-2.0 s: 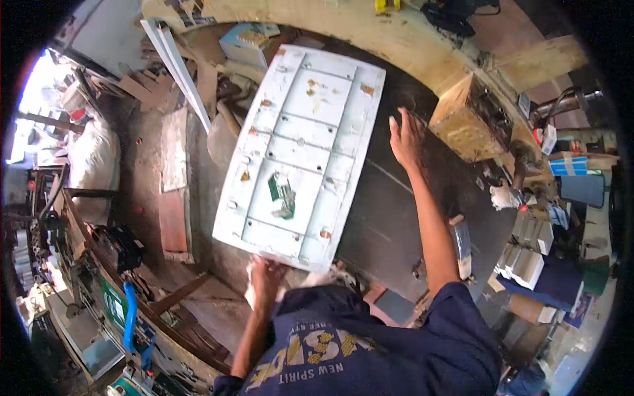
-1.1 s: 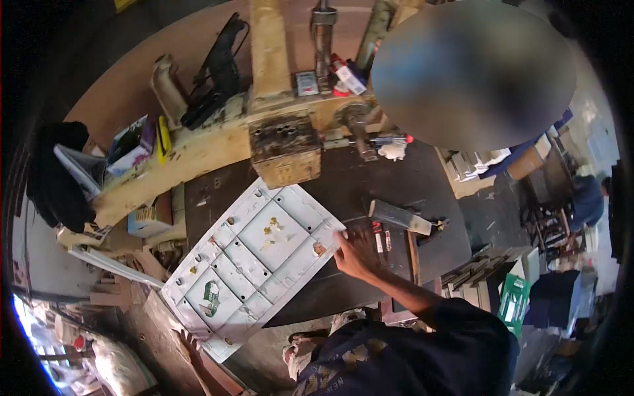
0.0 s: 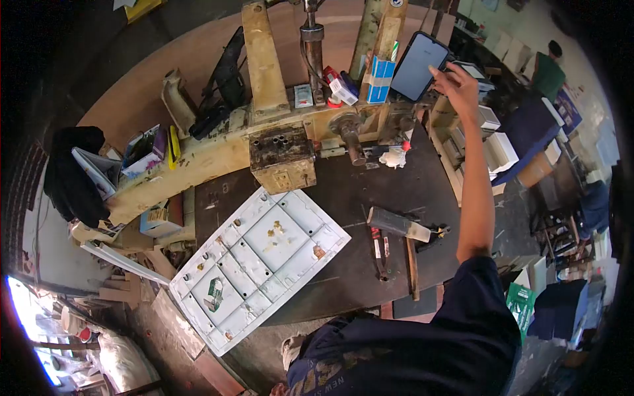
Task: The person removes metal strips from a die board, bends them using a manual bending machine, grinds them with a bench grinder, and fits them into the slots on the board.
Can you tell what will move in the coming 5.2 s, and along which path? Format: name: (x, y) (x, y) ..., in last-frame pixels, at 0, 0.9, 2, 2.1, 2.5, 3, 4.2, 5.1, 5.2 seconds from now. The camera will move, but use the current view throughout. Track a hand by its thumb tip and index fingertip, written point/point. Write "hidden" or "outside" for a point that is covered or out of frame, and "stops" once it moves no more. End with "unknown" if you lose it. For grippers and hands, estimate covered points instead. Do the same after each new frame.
left hand: (278, 355)/(278, 355) outside outside outside outside outside (84, 358)/(87, 360) unknown
right hand: (433, 69)/(443, 63) (366, 327)/(364, 324) outside unknown

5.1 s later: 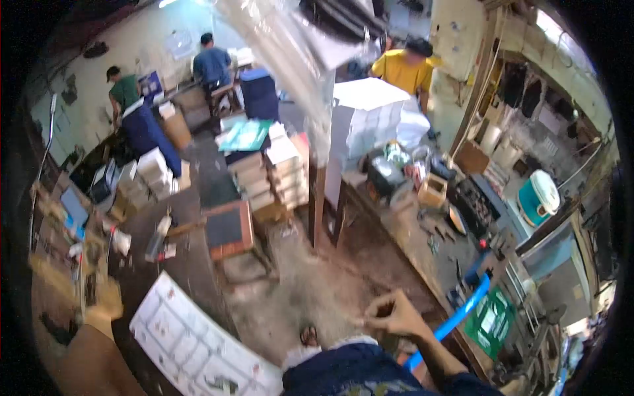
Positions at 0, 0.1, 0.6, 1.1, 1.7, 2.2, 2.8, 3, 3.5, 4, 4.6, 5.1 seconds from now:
long dark metal strip: hidden hidden hidden hidden hidden (416, 225) (405, 215) (404, 210) (391, 203) (403, 189) (420, 312) outside
right hand: (363, 319)/(368, 318) (363, 299)/(368, 300) (423, 239)/(425, 250) (430, 223)/(429, 235) (409, 214)/(411, 223) (409, 213)/(413, 216) (401, 204)/(404, 205) (402, 198)/(404, 199) (397, 191)/(398, 194) (405, 183)/(407, 183) (441, 324)/(442, 332) (233, 388)/(234, 388)

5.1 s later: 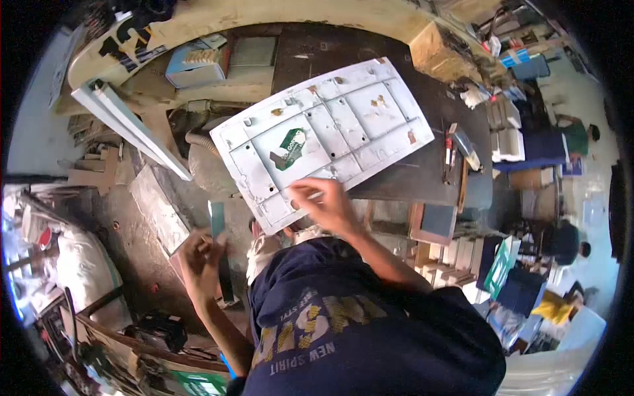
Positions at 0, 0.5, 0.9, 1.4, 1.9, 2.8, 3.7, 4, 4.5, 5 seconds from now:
long dark metal strip: (221, 252) (174, 139) (319, 81) (406, 104) (403, 110) (399, 116) (374, 126) (374, 125) (373, 124) (380, 120)
small dark metal piece: (300, 137) (297, 141) (337, 157) (425, 162) (420, 157) (416, 158) (401, 165) (402, 158) (390, 150) hidden
left hand: (220, 241)/(216, 238) (176, 120)/(177, 116) (323, 88)/(327, 82) (407, 118)/(416, 122) (406, 124)/(414, 128) (398, 124)/(408, 131) (376, 138)/(386, 142) (374, 135)/(387, 143) (375, 137)/(387, 142) (379, 138)/(387, 141)
right hand: (291, 194)/(289, 190) (276, 160)/(279, 156) (326, 164)/(327, 167) (413, 172)/(411, 174) (411, 168)/(411, 169) (411, 167)/(410, 169) (400, 169)/(400, 169) (402, 162)/(403, 160) (395, 155)/(394, 151) (403, 144)/(401, 143)

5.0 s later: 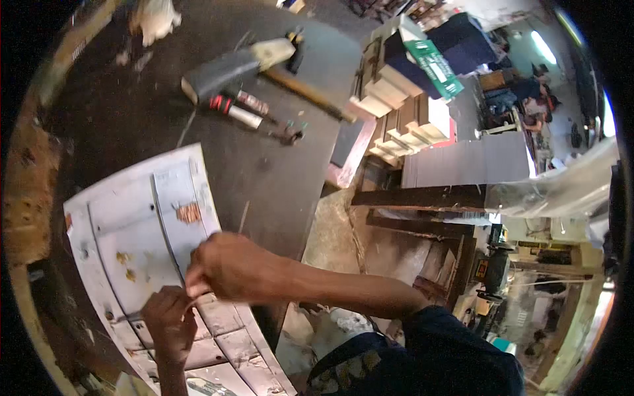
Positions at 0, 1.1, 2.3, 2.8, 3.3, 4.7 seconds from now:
long dark metal strip: (158, 308) outside outside outside (478, 371) (473, 369)
left hand: (189, 305)/(195, 294) outside unknown

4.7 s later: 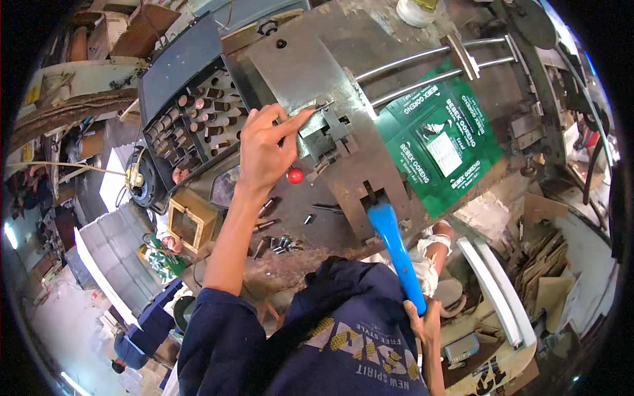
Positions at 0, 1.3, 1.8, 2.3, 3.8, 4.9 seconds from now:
long dark metal strip: (287, 121) (283, 116) (286, 118) (288, 118) (284, 112) (285, 70)
left hand: (294, 123)/(309, 109) (289, 123)/(310, 108) (291, 127)/(312, 111) (298, 120)/(311, 108) (291, 116)/(308, 106) (282, 90)/(304, 87)
right hand: (402, 303)/(412, 301) (404, 303)/(415, 291) (399, 308)/(410, 299) (402, 303)/(411, 293) stops

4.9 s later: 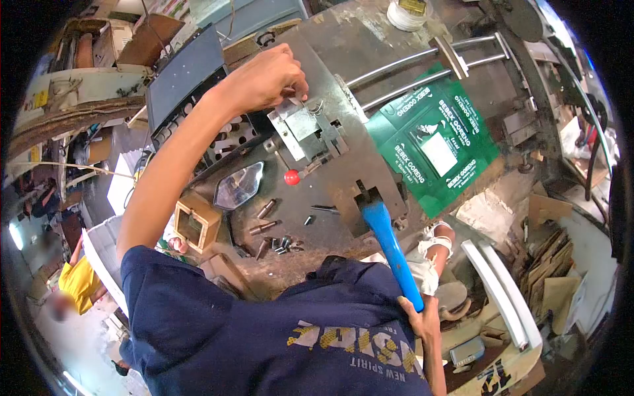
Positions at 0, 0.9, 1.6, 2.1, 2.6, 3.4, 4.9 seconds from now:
long dark metal strip: (280, 79) (307, 60) (271, 84) (274, 126) (277, 122) (279, 109) outside
left hand: (278, 98)/(298, 94) (299, 85)/(306, 90) (277, 107)/(301, 98) (297, 125)/(300, 118) (299, 125)/(301, 119) (289, 112)/(310, 92) (409, 390)/(414, 383)
right hand: (399, 299)/(411, 288) (400, 297)/(416, 285) (398, 299)/(414, 287) (399, 298)/(415, 289) (398, 301)/(412, 288) (399, 297)/(410, 294) outside

